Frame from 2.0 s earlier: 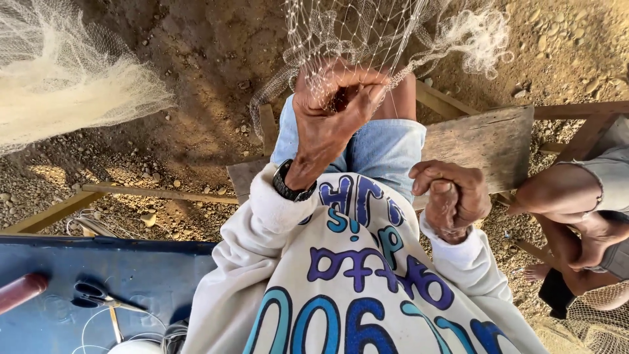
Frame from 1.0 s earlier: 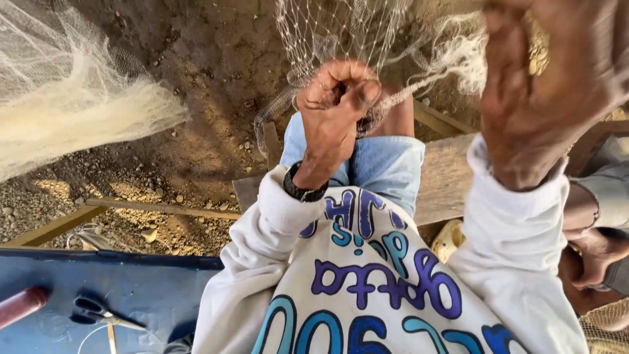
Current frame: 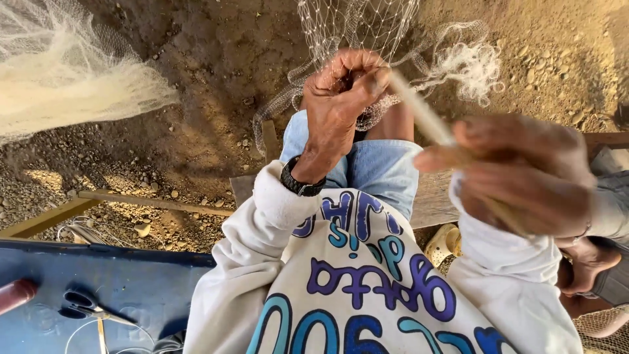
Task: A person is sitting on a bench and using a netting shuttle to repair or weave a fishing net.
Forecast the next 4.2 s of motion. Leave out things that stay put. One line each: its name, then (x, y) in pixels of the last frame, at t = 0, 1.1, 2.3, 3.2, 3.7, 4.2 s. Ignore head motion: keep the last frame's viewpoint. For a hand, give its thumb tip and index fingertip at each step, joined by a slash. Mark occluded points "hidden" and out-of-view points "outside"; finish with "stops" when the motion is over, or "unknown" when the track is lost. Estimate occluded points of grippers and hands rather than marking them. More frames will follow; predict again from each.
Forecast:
wooden netting shuttle: (447, 143) (443, 71) hidden (395, 113) (510, 36) (407, 173)
white open-mesh fishing net: (362, 39) (368, 52) (369, 48) (373, 57) stops
left hand: (334, 78)/(366, 67) (397, 87)/(390, 80) (383, 100)/(386, 83) (387, 102)/(395, 86) (389, 103)/(394, 95) (359, 95)/(389, 93)
right hand: (446, 148)/(438, 151) (445, 52)/(443, 54) (391, 215)/(373, 200) (406, 104)/(410, 100) (582, 56)/(581, 41) (427, 174)/(417, 162)

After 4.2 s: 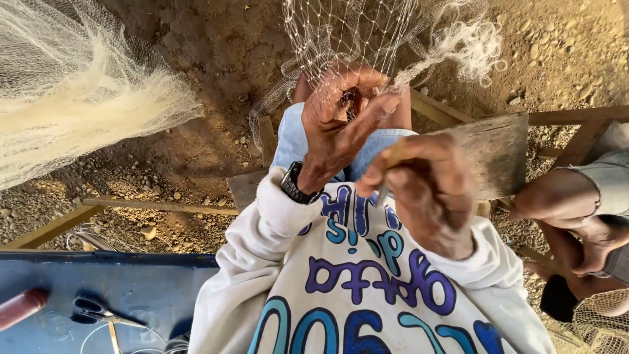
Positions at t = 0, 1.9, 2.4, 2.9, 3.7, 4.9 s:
wooden netting shuttle: (389, 169) hidden (515, 118) (475, 106) (402, 84) hidden
white open-mesh fishing net: (354, 44) (355, 46) (329, 32) (366, 41) (369, 39) (357, 29)
left hand: (343, 86)/(374, 82) (374, 93)/(369, 83) (341, 75)/(343, 60) (353, 101)/(375, 83) (378, 82)/(388, 86) (377, 76)/(378, 62)

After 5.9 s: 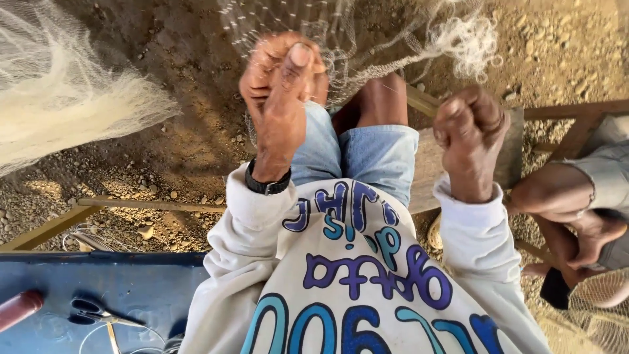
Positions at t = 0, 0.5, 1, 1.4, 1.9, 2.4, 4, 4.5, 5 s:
wooden netting shuttle: hidden (432, 118) (405, 120) (403, 122) (395, 140) (538, 77) hidden (380, 38) (616, 148)
white open-mesh fishing net: (314, 28) (319, 31) (342, 57) (349, 59) (343, 50) (271, 29) outside outside (354, 18)
left hand: (303, 61)/(308, 48) (296, 50)/(298, 42) (310, 33)/(309, 38) (312, 29)/(309, 49) (321, 46)/(329, 55) (273, 54)/(277, 37) (251, 65)/(269, 55) (315, 82)/(319, 65) (359, 80)/(363, 73)
right hand: (454, 105)/(451, 122) (433, 115)/(423, 111) (415, 129)/(403, 122) (409, 128)/(405, 124) (385, 139)/(395, 143) (586, 68)/(577, 58) unknown

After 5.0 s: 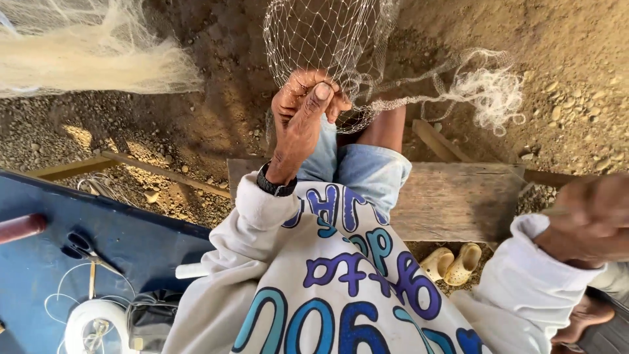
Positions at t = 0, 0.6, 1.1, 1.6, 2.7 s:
wooden netting shuttle: (558, 210) (411, 210) (403, 211) (328, 231) hidden
white open-mesh fishing net: (329, 44) (361, 75) (350, 72) (334, 77) (265, 56)
left hand: (325, 92)/(333, 88) (361, 111)/(367, 110) (309, 91)/(364, 112) (289, 96)/(316, 100) (288, 104)/(289, 96)
right hand: outside/(618, 230) (411, 224)/(413, 205) (408, 221)/(406, 207) (338, 245)/(326, 227) (377, 65)/(387, 43)

